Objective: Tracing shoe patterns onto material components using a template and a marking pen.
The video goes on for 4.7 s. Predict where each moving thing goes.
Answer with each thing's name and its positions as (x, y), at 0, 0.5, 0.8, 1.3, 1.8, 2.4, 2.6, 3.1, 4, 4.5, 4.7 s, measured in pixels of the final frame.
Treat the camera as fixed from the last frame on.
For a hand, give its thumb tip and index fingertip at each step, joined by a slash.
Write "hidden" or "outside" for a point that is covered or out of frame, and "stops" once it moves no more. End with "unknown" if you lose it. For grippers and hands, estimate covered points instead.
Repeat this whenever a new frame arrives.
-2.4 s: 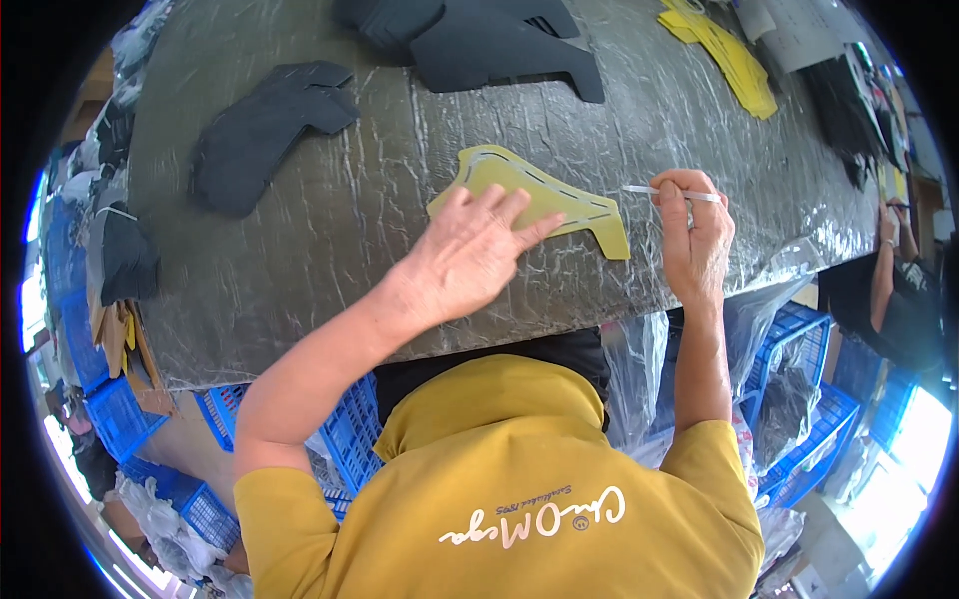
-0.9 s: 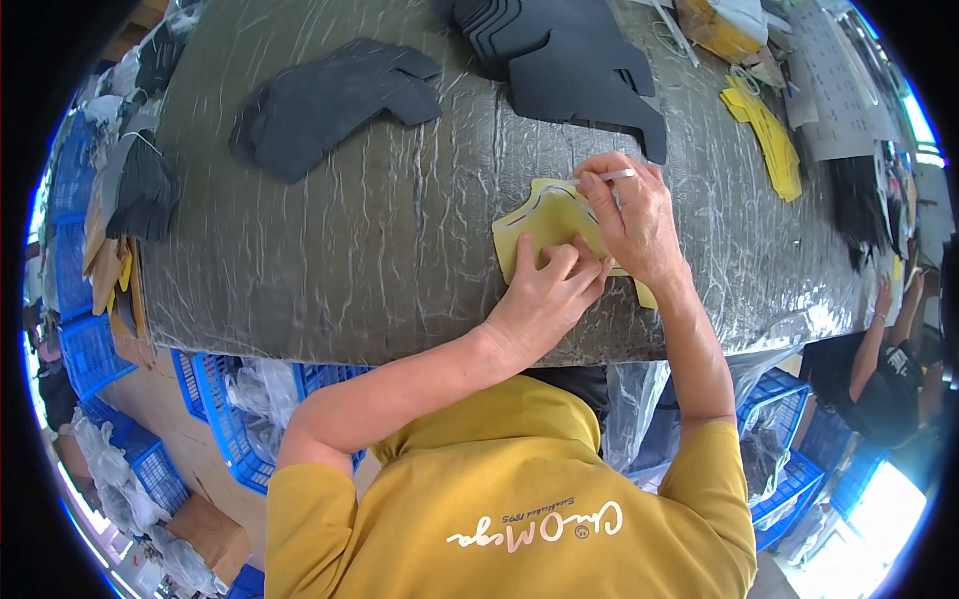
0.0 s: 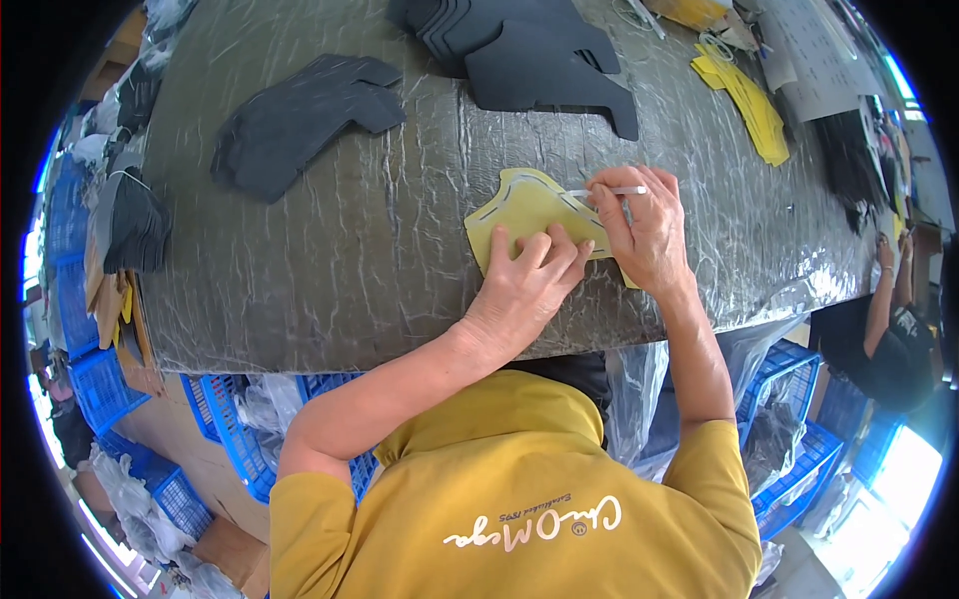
yellow pattern template: (536, 214) (536, 214) (536, 214) (536, 214) (541, 213) (715, 120) (771, 147) (699, 105) (743, 167) (683, 161) (705, 167)
silver marking pen: (610, 192) (620, 207) (644, 223) (669, 240) (647, 228) (736, 214) (732, 209) (722, 197) (741, 214) (725, 224) (725, 230)
dark gray shoe piece: hidden hidden hidden hidden hidden (547, 229) (537, 217) (326, 137) (296, 126) stops
left hand: (543, 277)/(581, 240) (535, 277)/(581, 239) (531, 277)/(582, 240) (528, 274)/(581, 240) (527, 272)/(580, 238) (476, 233)/(470, 175) (468, 225)/(463, 189) (272, 174)/(256, 158) (408, 175)/(420, 140) outside (507, 15)/outside
right hand: (595, 189)/(597, 187) (608, 202)/(609, 204) (630, 217)/(631, 217) (658, 233)/(658, 232) (653, 237)/(649, 224) (727, 211)/(717, 200) (728, 208)/(724, 198) (711, 187)/(703, 169) (731, 221)/(726, 201) (714, 233)/(711, 219) (715, 236)/(708, 220)

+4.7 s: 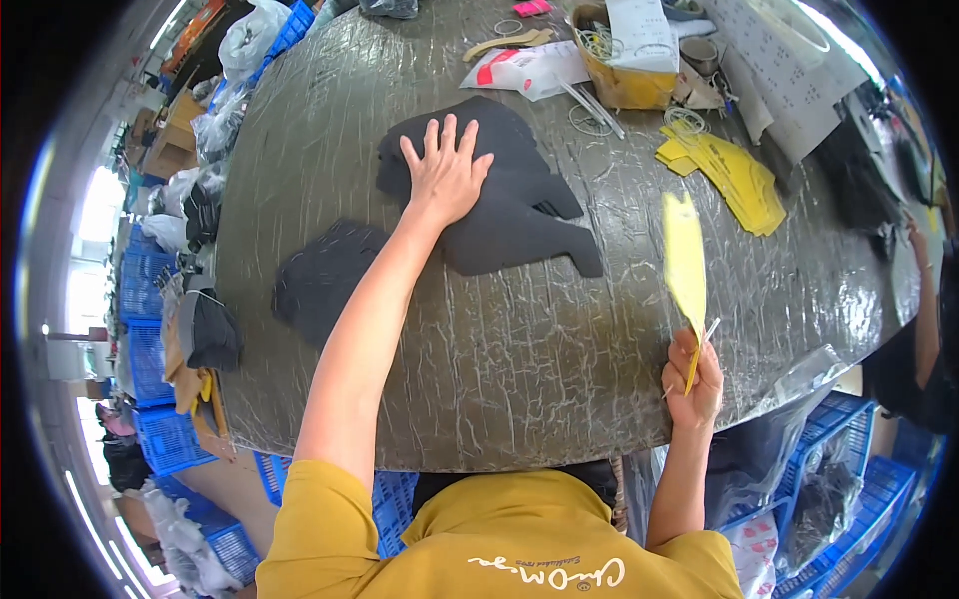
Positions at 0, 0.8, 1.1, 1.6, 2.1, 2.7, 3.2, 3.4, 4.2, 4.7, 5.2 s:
yellow pattern template: (686, 267) (704, 273) (662, 249) (675, 253) (545, 331) (518, 373) (523, 372) (520, 371) (522, 371) (521, 366) (530, 347)
silver marking pen: (710, 329) (711, 317) (713, 313) (712, 317) (674, 346) (611, 366) (622, 362) (609, 384) (603, 393) (599, 403) (608, 377)
dark gray shoe piece: (330, 277) (338, 270) (327, 247) (316, 253) stops
dark gray shoe piece: (512, 240) (512, 240) (512, 240) (521, 279) (513, 387) (513, 387) hidden hidden hidden hidden hidden
stack of dark shoe pieces: (479, 168) (466, 212) stops
left hand: (483, 156)/(469, 121) (348, 320)/(326, 275) (330, 280)/(302, 240) (486, 316)/(494, 265) (464, 398)/(462, 349) (487, 413)/(486, 373) (486, 410)/(495, 371) (482, 407)/(494, 371) (481, 414)/(506, 392) (477, 406)/(507, 390) (484, 383)/(517, 366)
right hand: (699, 339)/(692, 323) (701, 329)/(694, 311) (701, 325)/(696, 303) (705, 331)/(693, 314) (642, 354)/(636, 346) (595, 370)/(590, 360) (606, 374)/(601, 361) (600, 402)/(597, 376) (605, 422)/(592, 387) (605, 417)/(584, 397) (613, 388)/(592, 372)

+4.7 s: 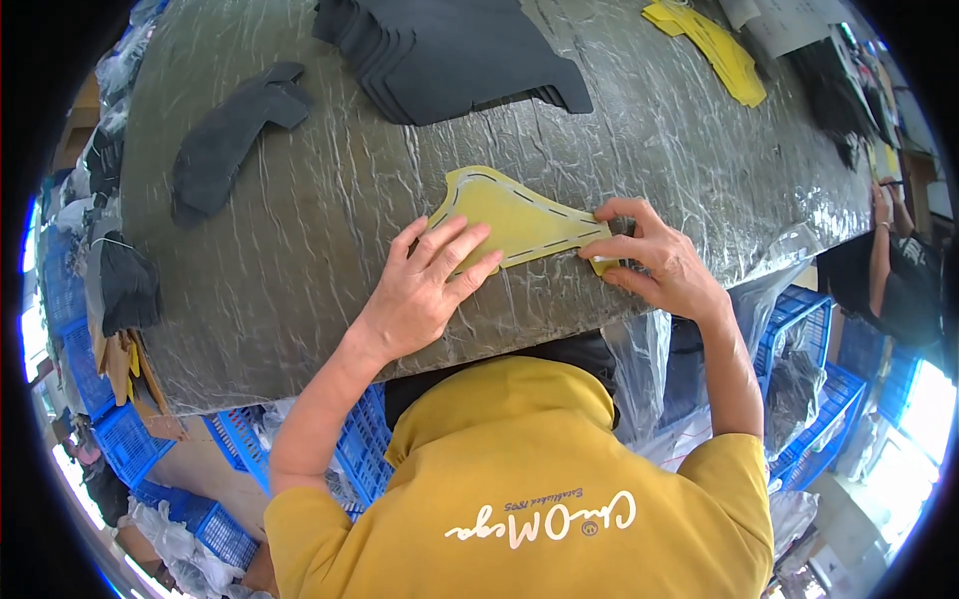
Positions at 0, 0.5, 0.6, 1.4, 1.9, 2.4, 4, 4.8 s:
yellow pattern template: (509, 219) (519, 194) (520, 191) (527, 194) (538, 197) stops
silver marking pen: (605, 259) (612, 228) (612, 226) (616, 228) (698, 85) (755, 70) (818, 109) (729, 89)
left hand: (455, 282)/(492, 254) (459, 251)/(501, 222) (460, 251)/(501, 222) (456, 228)/(505, 201) (457, 226)/(501, 199) (456, 223)/(501, 195) (478, 214)/(509, 190) (500, 240)/(515, 197)
right hand: (611, 276)/(589, 252) (616, 242)/(594, 222) (616, 241)/(594, 221) (620, 245)/(596, 220) (652, 95)/(662, 79) (686, 36)/(719, 31) (755, 63)/(782, 59) (670, 70)/(696, 60)

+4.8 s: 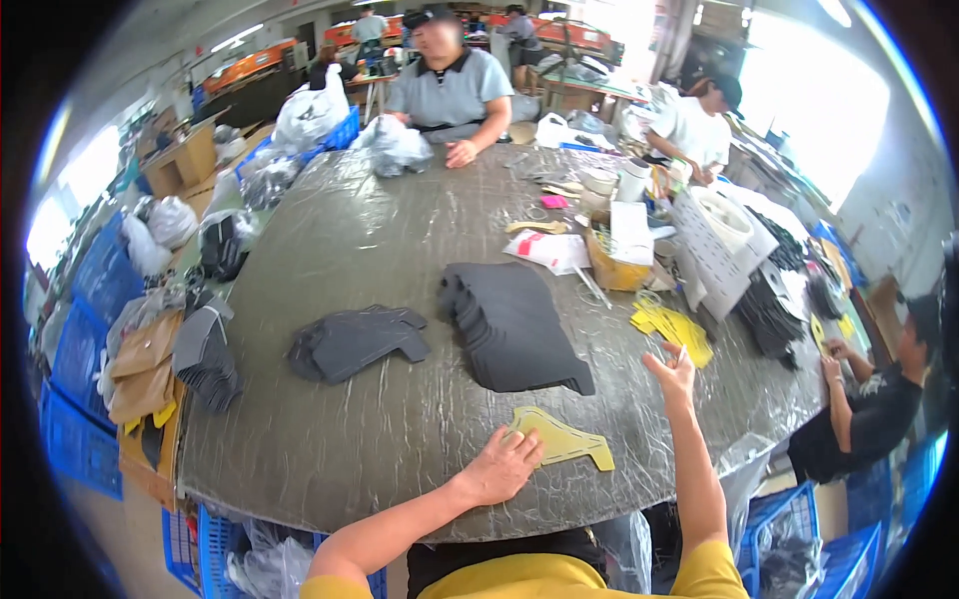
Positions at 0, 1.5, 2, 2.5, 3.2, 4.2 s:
silver marking pen: (679, 356) (604, 451) (608, 452) (613, 453) (612, 458) (647, 420)
left hand: (526, 470)/(540, 442) (521, 476)/(537, 446) (509, 480)/(527, 447) (512, 472)/(545, 450) (513, 465)/(542, 446) (515, 447)/(551, 438)
right hand: (641, 355)/(659, 342) (604, 471)/(591, 445) (602, 473)/(596, 448) (604, 468)/(595, 447) (605, 466)/(596, 450) (611, 432)/(605, 436)

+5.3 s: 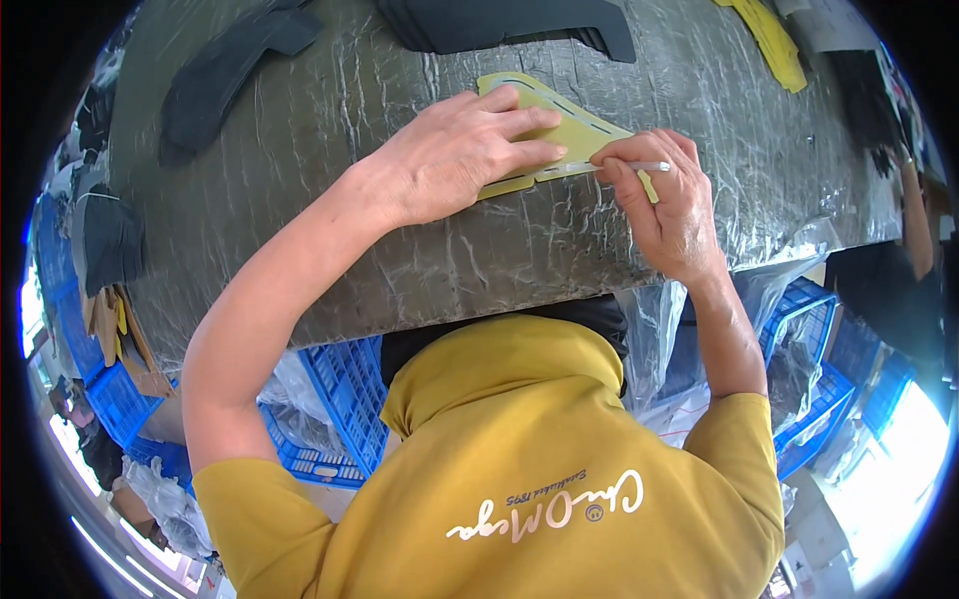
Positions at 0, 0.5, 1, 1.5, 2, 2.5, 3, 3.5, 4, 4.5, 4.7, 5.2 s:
silver marking pen: (622, 168) (671, 163) (687, 161) (712, 147) (515, 112) (553, 64) (562, 62) (589, 89) (610, 108) (673, 143) (693, 146) (696, 150)
left hand: (490, 161)/(556, 145) (498, 181)/(549, 150) (521, 183)/(542, 160) (523, 178)/(545, 158) (555, 187)/(574, 146) (555, 188)/(562, 167) (550, 188)/(558, 167) (537, 186)/(548, 162) (527, 185)/(547, 159) (520, 180)/(545, 154) stops
right hand: (604, 166)/(603, 162) (651, 157)/(649, 154) (674, 153)/(668, 151) (702, 136)/(694, 136) (502, 112)/(500, 110) (532, 64)/(536, 72) (543, 62)/(544, 65) (578, 85)/(578, 85) (600, 104)/(601, 106) (665, 131)/(659, 135) (687, 136)/(679, 139) (693, 137)/(687, 139)

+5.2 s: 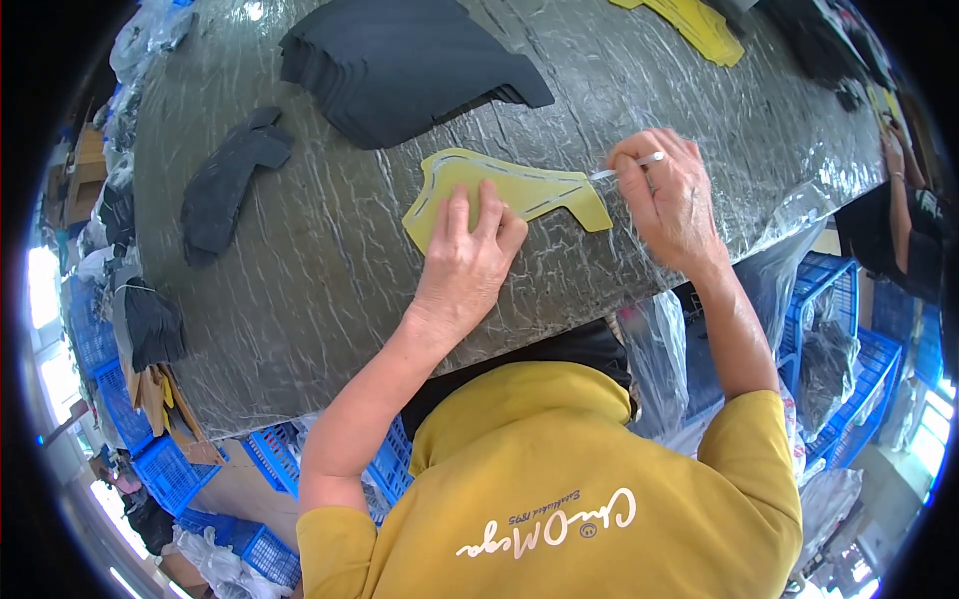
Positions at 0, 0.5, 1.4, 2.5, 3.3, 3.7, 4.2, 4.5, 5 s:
yellow pattern template: (494, 187) (494, 186) (637, 59) (502, 219) (509, 224) (508, 229) (510, 231) (514, 229) (504, 228)
silver marking pen: (629, 165) (588, 169) (710, 126) (618, 185) (610, 186) (612, 225) (614, 237) stops
dark gray shoe piece: hidden hidden (349, 183) (233, 181) stops
left hand: (481, 236)/(499, 207) (487, 237)/(497, 207) (297, 247)/(275, 226) (412, 289)/(394, 227) (469, 286)/(471, 241) (459, 290)/(481, 252) (456, 289)/(488, 260) stops
right hand: (622, 154)/(619, 157) (577, 197)/(576, 167) (700, 129)/(686, 115) (590, 199)/(585, 185) (589, 213)/(591, 190) (613, 259)/(589, 221) stops

